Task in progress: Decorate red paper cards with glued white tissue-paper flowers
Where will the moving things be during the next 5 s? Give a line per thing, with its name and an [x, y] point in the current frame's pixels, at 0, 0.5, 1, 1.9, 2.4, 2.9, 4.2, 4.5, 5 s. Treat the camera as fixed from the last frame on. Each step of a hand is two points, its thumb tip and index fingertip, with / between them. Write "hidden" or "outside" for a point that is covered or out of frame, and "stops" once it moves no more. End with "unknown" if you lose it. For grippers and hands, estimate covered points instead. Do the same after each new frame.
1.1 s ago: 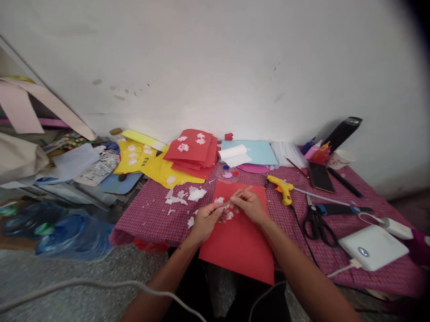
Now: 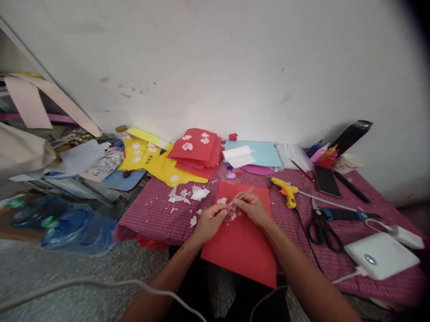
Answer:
thin wooden stick: [243, 195] [245, 194] [261, 187] [269, 187] [281, 186] [270, 195] [287, 241] [287, 241] [284, 241]
white tissue-paper petal: [229, 207] [229, 206] [217, 188] [224, 194] [228, 197] [234, 182] stops
left hand: [228, 210]/[232, 209] [228, 210]/[231, 209] [215, 190]/[217, 187] [225, 223]/[224, 223] [227, 199]/[227, 200] [234, 182]/[235, 184] stops
right hand: [235, 201]/[234, 205] [236, 199]/[234, 206] [255, 185]/[251, 191] [262, 185]/[258, 188] [271, 183]/[265, 180] [257, 186]/[256, 182] [283, 232]/[275, 224] [293, 242]/[277, 226] [288, 197]/[290, 199]

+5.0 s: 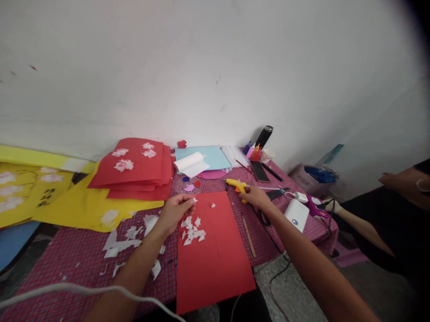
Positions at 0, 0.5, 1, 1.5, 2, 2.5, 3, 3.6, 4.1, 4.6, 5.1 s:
yellow hot glue gun: [239, 187] [255, 181] [266, 194] [246, 205] [235, 202] [232, 201] [232, 200] [234, 202] stops
white tissue-paper petal: [195, 200] [195, 201] [195, 201] [196, 202] [206, 206] stops
left hand: [196, 201]/[194, 202] [197, 202]/[194, 203] [196, 201]/[194, 202] [197, 203]/[195, 203] [204, 207]/[205, 208] stops
right hand: [242, 194]/[243, 196] [254, 192]/[255, 187] [255, 208]/[254, 208] [243, 215]/[245, 219] [237, 211]/[231, 208] [236, 210]/[231, 209] [235, 210]/[235, 212] [234, 212]/[234, 211] [236, 215]/[237, 217] [233, 216]/[232, 217] [235, 215]/[233, 216]

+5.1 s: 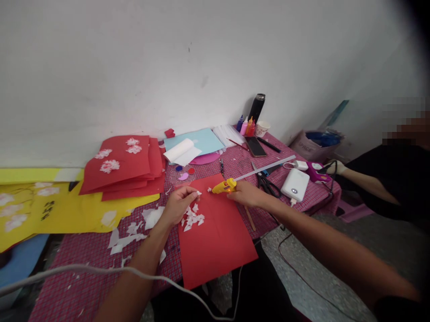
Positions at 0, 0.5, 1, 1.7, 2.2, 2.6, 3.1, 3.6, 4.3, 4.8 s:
yellow hot glue gun: [226, 186] [230, 183] [221, 182] [235, 172] [235, 173] [235, 168] stops
white tissue-paper petal: [199, 193] [198, 193] [198, 193] [198, 195] [198, 194] [198, 195] [201, 200] [202, 200] stops
left hand: [198, 193]/[198, 195] [198, 193]/[198, 195] [198, 194]/[198, 195] [197, 194]/[197, 196] [197, 194]/[197, 196] [197, 195]/[197, 196] [200, 200]/[199, 198] [202, 204]/[202, 201] stops
right hand: [230, 196]/[229, 197] [233, 192]/[233, 194] [229, 189]/[228, 190] [234, 184]/[237, 183] [236, 177]/[240, 179] [236, 169]/[241, 172] [201, 203]/[199, 201] [212, 205]/[203, 203] [209, 206]/[207, 204] [205, 206]/[202, 202]

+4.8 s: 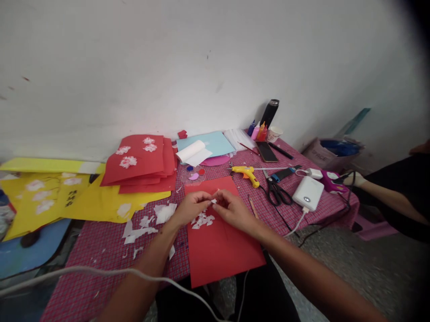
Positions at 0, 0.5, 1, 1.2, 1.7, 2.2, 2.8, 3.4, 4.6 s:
white tissue-paper petal: [214, 202] [214, 203] [216, 206] [225, 188] [221, 189] stops
left hand: [212, 203]/[214, 202] [212, 204]/[214, 204] [213, 207]/[216, 206] [208, 201]/[213, 197] [208, 203]/[212, 199] [208, 203]/[212, 200] [196, 192]/[201, 188] [197, 193]/[202, 190] [209, 202]/[210, 203]
right hand: [215, 205]/[213, 201] [216, 204]/[215, 205] [219, 207]/[218, 207] [228, 191]/[227, 193] [227, 187]/[223, 190] [227, 188]/[220, 189] [227, 193]/[222, 193] [210, 204]/[208, 207] [211, 203]/[212, 203]

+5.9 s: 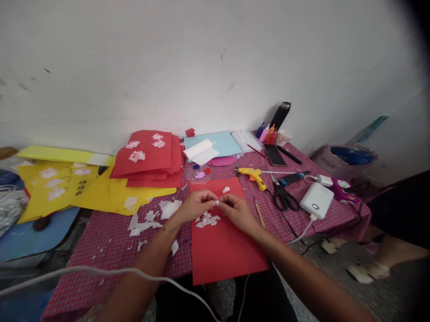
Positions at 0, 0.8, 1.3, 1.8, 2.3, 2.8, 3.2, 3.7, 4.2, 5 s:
white tissue-paper petal: [218, 203] [218, 204] [220, 204] [230, 192] stops
white tissue-paper petal: hidden hidden hidden hidden hidden hidden hidden [217, 218] [215, 218] [219, 208]
left hand: [216, 203]/[218, 203] [214, 204]/[218, 204] [214, 203]/[219, 201] [213, 203]/[218, 204] [213, 204]/[218, 205] [213, 204]/[217, 206] [213, 204]/[217, 206] [208, 199]/[216, 199] [206, 199]/[216, 198] [215, 208]/[218, 209]
right hand: [219, 203]/[219, 205] [219, 203]/[219, 208] [223, 204]/[225, 209] [233, 193]/[235, 195] [230, 192]/[233, 195] [231, 192]/[233, 194] [230, 192]/[232, 194] [237, 199]/[239, 199] [221, 218]/[221, 218] [222, 211]/[220, 209]

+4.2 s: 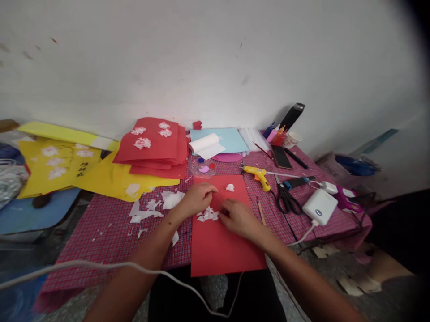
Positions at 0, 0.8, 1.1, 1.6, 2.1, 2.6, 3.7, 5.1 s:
white tissue-paper petal: [218, 214] [223, 204] [222, 203] [234, 193] [230, 190] stops
white tissue-paper petal: hidden [219, 215] [219, 215] [219, 215] [219, 215] [219, 215] [219, 213] [230, 192]
left hand: [210, 194]/[219, 193] [219, 204]/[222, 205] [219, 203]/[222, 204] [216, 201]/[220, 203] stops
right hand: [223, 214]/[223, 214] [225, 207]/[223, 205] [224, 205]/[223, 207] [238, 195]/[239, 199] [232, 191]/[233, 195] [232, 189]/[234, 193] [224, 212]/[223, 216] [233, 194]/[234, 198]

